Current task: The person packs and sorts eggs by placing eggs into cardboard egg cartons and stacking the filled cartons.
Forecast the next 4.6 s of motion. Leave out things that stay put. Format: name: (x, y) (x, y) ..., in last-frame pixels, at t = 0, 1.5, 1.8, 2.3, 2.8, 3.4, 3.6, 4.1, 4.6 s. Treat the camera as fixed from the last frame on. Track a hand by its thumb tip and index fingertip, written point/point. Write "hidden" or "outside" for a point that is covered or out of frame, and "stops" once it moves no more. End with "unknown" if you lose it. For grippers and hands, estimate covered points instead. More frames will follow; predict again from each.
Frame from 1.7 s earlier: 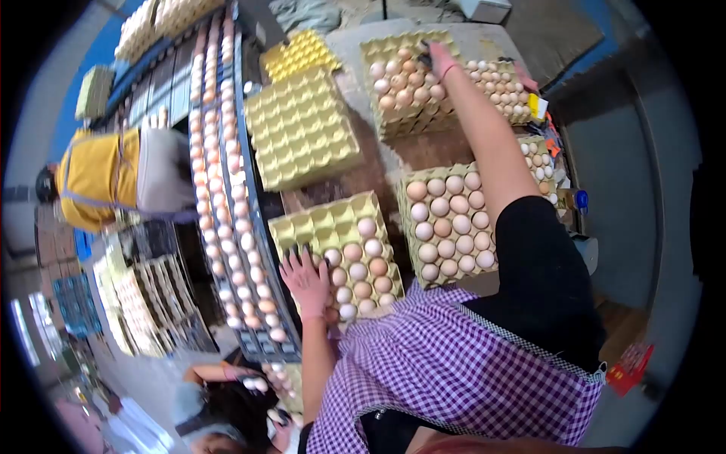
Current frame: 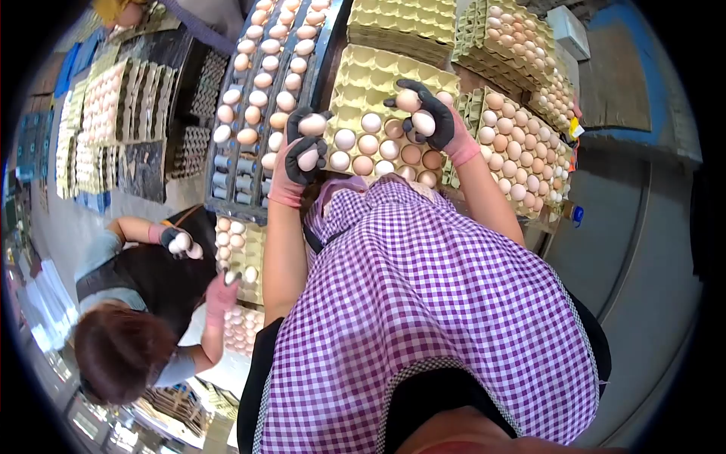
pair of pale pink eggs: (310, 141) (270, 221) (258, 221) hidden hidden hidden hidden hidden hidden
pair of cream eggs: (415, 111) (284, 172) (301, 172) (297, 175) hidden hidden hidden hidden hidden
pale egg: hidden hidden hidden hidden hidden (352, 156) (495, 118) (488, 116) (488, 116)
left hand: (318, 131)/(322, 113) (271, 220)/(258, 214) (267, 213)/(247, 213) (252, 210)/(230, 211) (281, 240)/(265, 240) (295, 202)/(266, 196) (359, 152)/(348, 128) (424, 110)/(427, 95) (367, 150)/(364, 135)
right hand: (412, 97)/(396, 92) (274, 173)/(274, 163) (284, 168)/(285, 164) (281, 178)/(279, 166) (236, 184)/(228, 171) (359, 150)/(353, 135) (494, 125)/(492, 117) (440, 147)/(447, 132) (444, 139)/(451, 129)

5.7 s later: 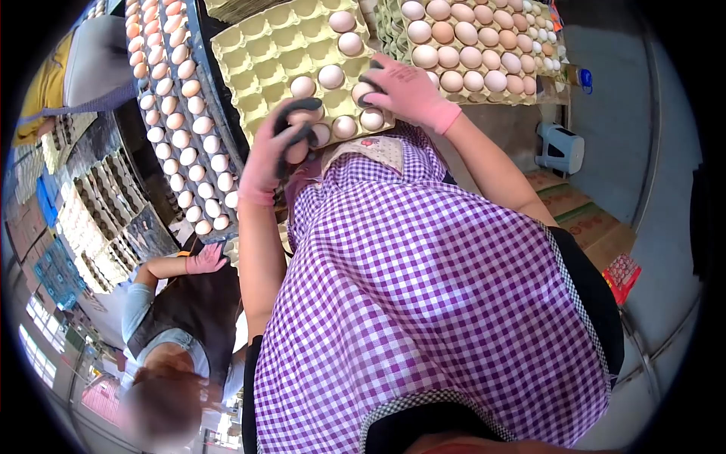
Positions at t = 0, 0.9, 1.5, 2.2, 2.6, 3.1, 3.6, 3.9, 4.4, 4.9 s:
handful of pinkish eggs: (298, 134) (256, 56) outside outside stops
handful of pale and brown eggs: (365, 93) (338, 29) outside outside stops
pair of pink and tan eggs: hidden hidden hidden (274, 151) (274, 151) (274, 151) (274, 151) (274, 151) (271, 152) (246, 168)
left hand: (306, 128)/(308, 104) (265, 61)/(258, 48) outside unknown
right hand: (369, 102)/(369, 81) (347, 26)/(346, 7) outside outside (288, 51)/(283, 34) (286, 59)/(284, 43) (283, 122)/(267, 104) (278, 131)/(266, 123) (319, 136)/(324, 116) (311, 134)/(314, 109)

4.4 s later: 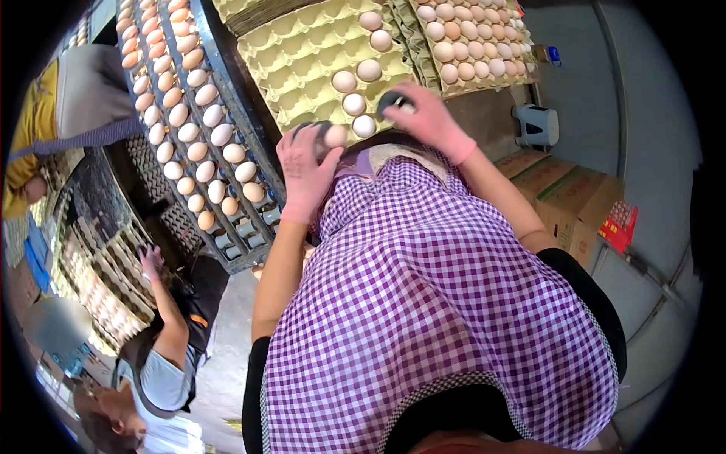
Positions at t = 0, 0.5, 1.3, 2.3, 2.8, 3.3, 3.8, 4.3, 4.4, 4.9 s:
pair of pink and tan eggs: (330, 137) (312, 151) (323, 82) outside outside hidden hidden hidden hidden hidden
handful of pale eggs: (349, 93) (355, 96) (384, 23) outside outside hidden hidden hidden hidden hidden
pale pink egg: (380, 41) (380, 41) (380, 41) (380, 41) (380, 41) (380, 41) (414, 48) (408, 90) (409, 96) (379, 120)
pale pink egg: (369, 70) (369, 70) (369, 70) (369, 70) (369, 70) (369, 70) (369, 70) (380, 96) (380, 95) (348, 119)
white egg: (364, 126) (364, 126) (364, 126) (364, 126) (364, 126) (364, 126) (364, 126) (376, 158) (377, 159) (325, 187)
left hand: (337, 149)/(323, 126) (302, 129)/(305, 114) (322, 67)/(332, 64) outside (217, 96)/(204, 94) (334, 179)/(323, 160) (365, 164)/(354, 158) (373, 158)/(360, 149) (381, 159)/(363, 148) (331, 193)/(316, 175)
right hand: (388, 111)/(385, 96) (367, 117)/(367, 94) (391, 35)/(386, 16) outside outside (389, 38)/(377, 17) (421, 49)/(415, 34) (391, 99)/(384, 87) (390, 93)/(383, 89) (354, 126)/(337, 112)

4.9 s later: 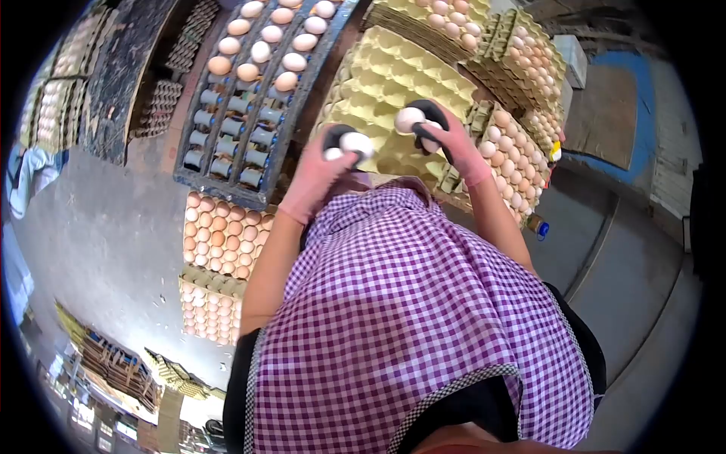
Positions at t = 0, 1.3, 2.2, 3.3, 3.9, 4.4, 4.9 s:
yellow-green cardboard egg tray: (391, 108) (391, 108) (391, 108) (433, 79) (571, 187) (534, 178) (536, 173)
pale pink egg: (430, 138) (536, 230) hidden hidden hidden hidden hidden
pale pink egg: (410, 119) (543, 217) hidden hidden hidden hidden hidden
white egg: (356, 145) (557, 186) (568, 171) (388, 116) (542, 134) (564, 183) (543, 173)
left hand: (354, 155)/(350, 134) (568, 196)/(567, 183) (581, 175)/(573, 167) (400, 110)/(400, 94) (566, 138)/(545, 122) (582, 189)/(567, 175) (550, 184)/(550, 171)
right hand: (414, 125)/(406, 108) (548, 221)/(546, 215) (546, 191)/(548, 191) (458, 129)/(470, 85) (564, 191)/(579, 192) (538, 198)/(542, 177) (564, 179)/(571, 170)

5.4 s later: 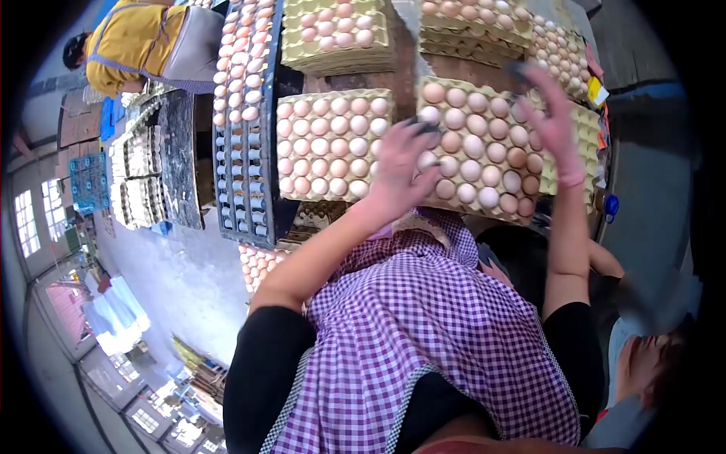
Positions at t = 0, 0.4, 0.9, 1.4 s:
light brown egg: (285, 110) (285, 110) (255, 130) hidden
left hand: (435, 167)/(431, 131) (266, 131)/(258, 114) (253, 118)/(261, 111) (291, 138)/(287, 120)
right hand: (517, 101)/(517, 71) (296, 115)/(295, 96) (306, 110)/(310, 90) (328, 123)/(335, 107)

